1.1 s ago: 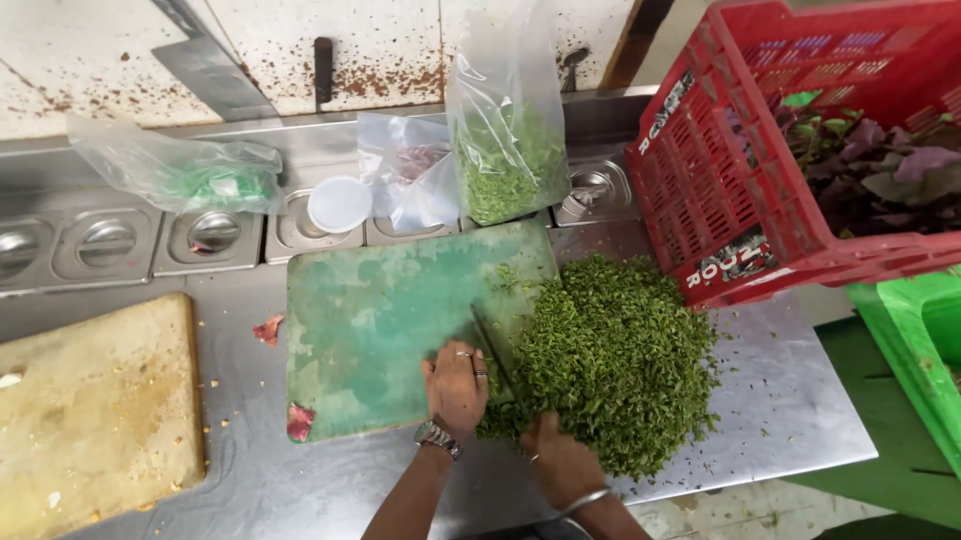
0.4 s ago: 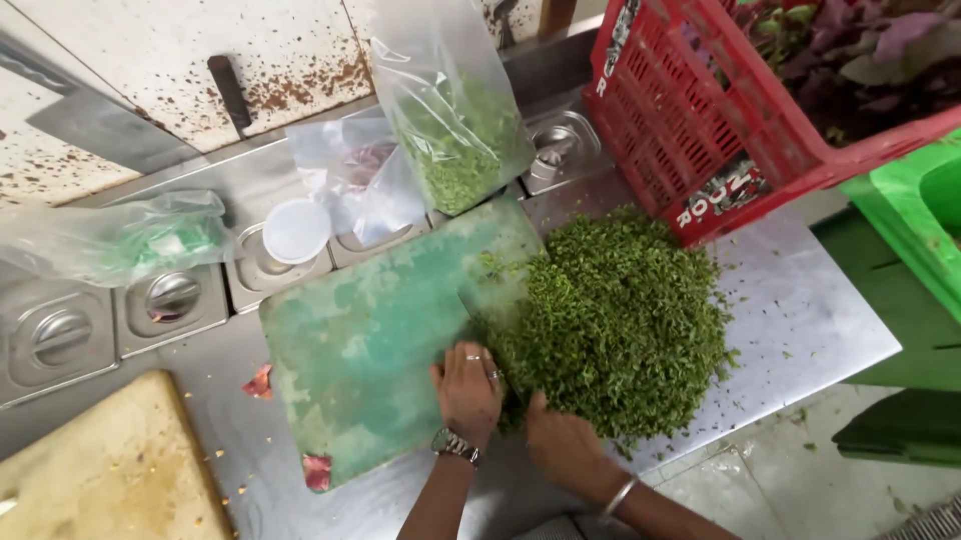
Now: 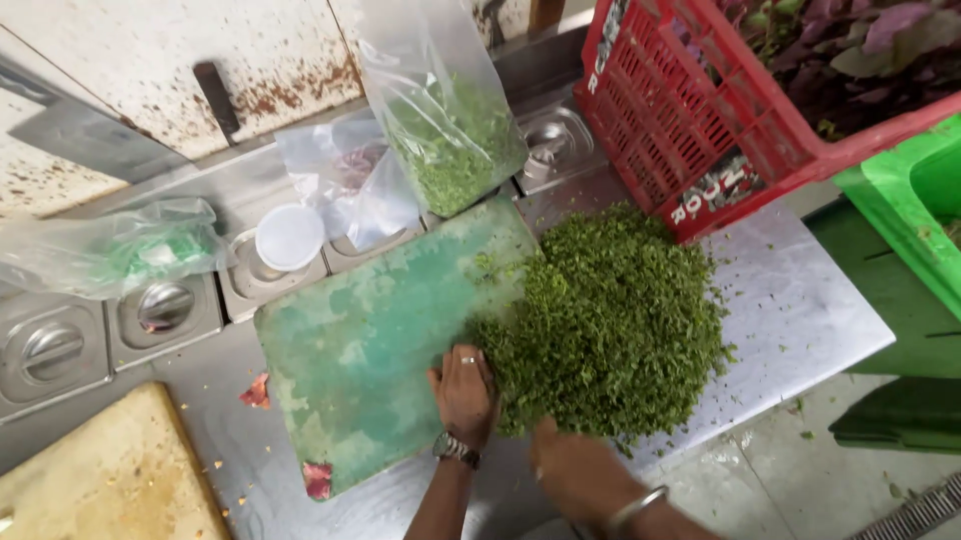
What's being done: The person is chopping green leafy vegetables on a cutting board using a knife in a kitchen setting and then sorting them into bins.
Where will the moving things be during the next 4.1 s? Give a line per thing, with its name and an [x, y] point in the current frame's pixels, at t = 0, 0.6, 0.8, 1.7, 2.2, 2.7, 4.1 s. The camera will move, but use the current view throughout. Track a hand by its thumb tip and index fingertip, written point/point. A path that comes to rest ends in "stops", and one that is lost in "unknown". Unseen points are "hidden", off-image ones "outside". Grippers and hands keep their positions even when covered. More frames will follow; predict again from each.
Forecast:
wooden-handled knife: [512, 393] [509, 395] [501, 385] [590, 339] [601, 335] [601, 335] [530, 405]
small bunch of leafy greens: [488, 360] [485, 361] [486, 359] [471, 370] [469, 384] [480, 391] [504, 408]
left hand: [481, 356]/[478, 359] [476, 351]/[474, 359] [475, 351]/[473, 359] [472, 351]/[466, 353] [458, 358]/[453, 358] [468, 374]/[458, 368] [498, 404]/[494, 393]
right hand: [533, 445]/[545, 435] [526, 446]/[538, 434] [522, 445]/[533, 425] [599, 383]/[619, 366] [488, 419]/[470, 360] [483, 386]/[476, 370] [565, 441]/[573, 427]

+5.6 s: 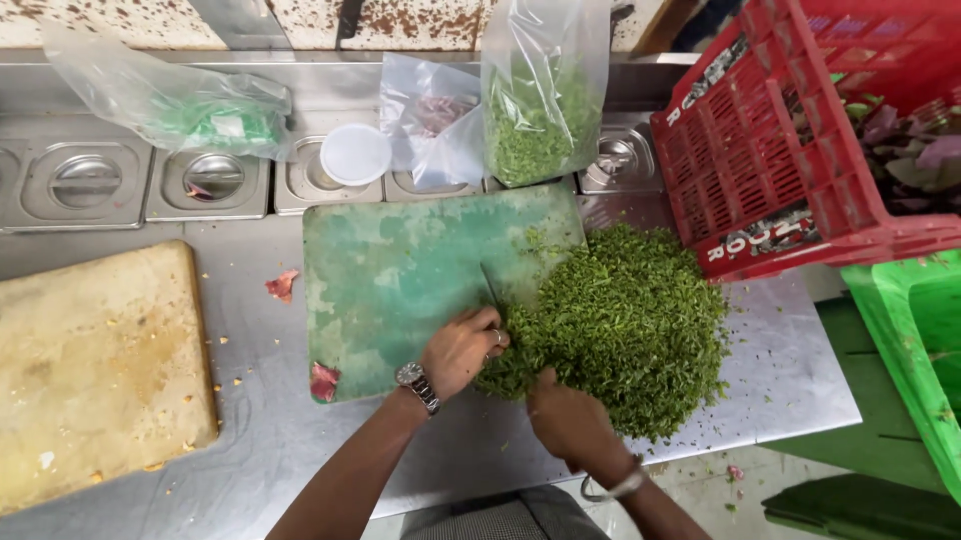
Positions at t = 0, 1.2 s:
wooden-handled knife: [524, 353] [501, 349]
left hand: [495, 349]/[498, 347] [472, 350]/[488, 340]
right hand: [536, 404]/[546, 395] [512, 408]/[528, 390]

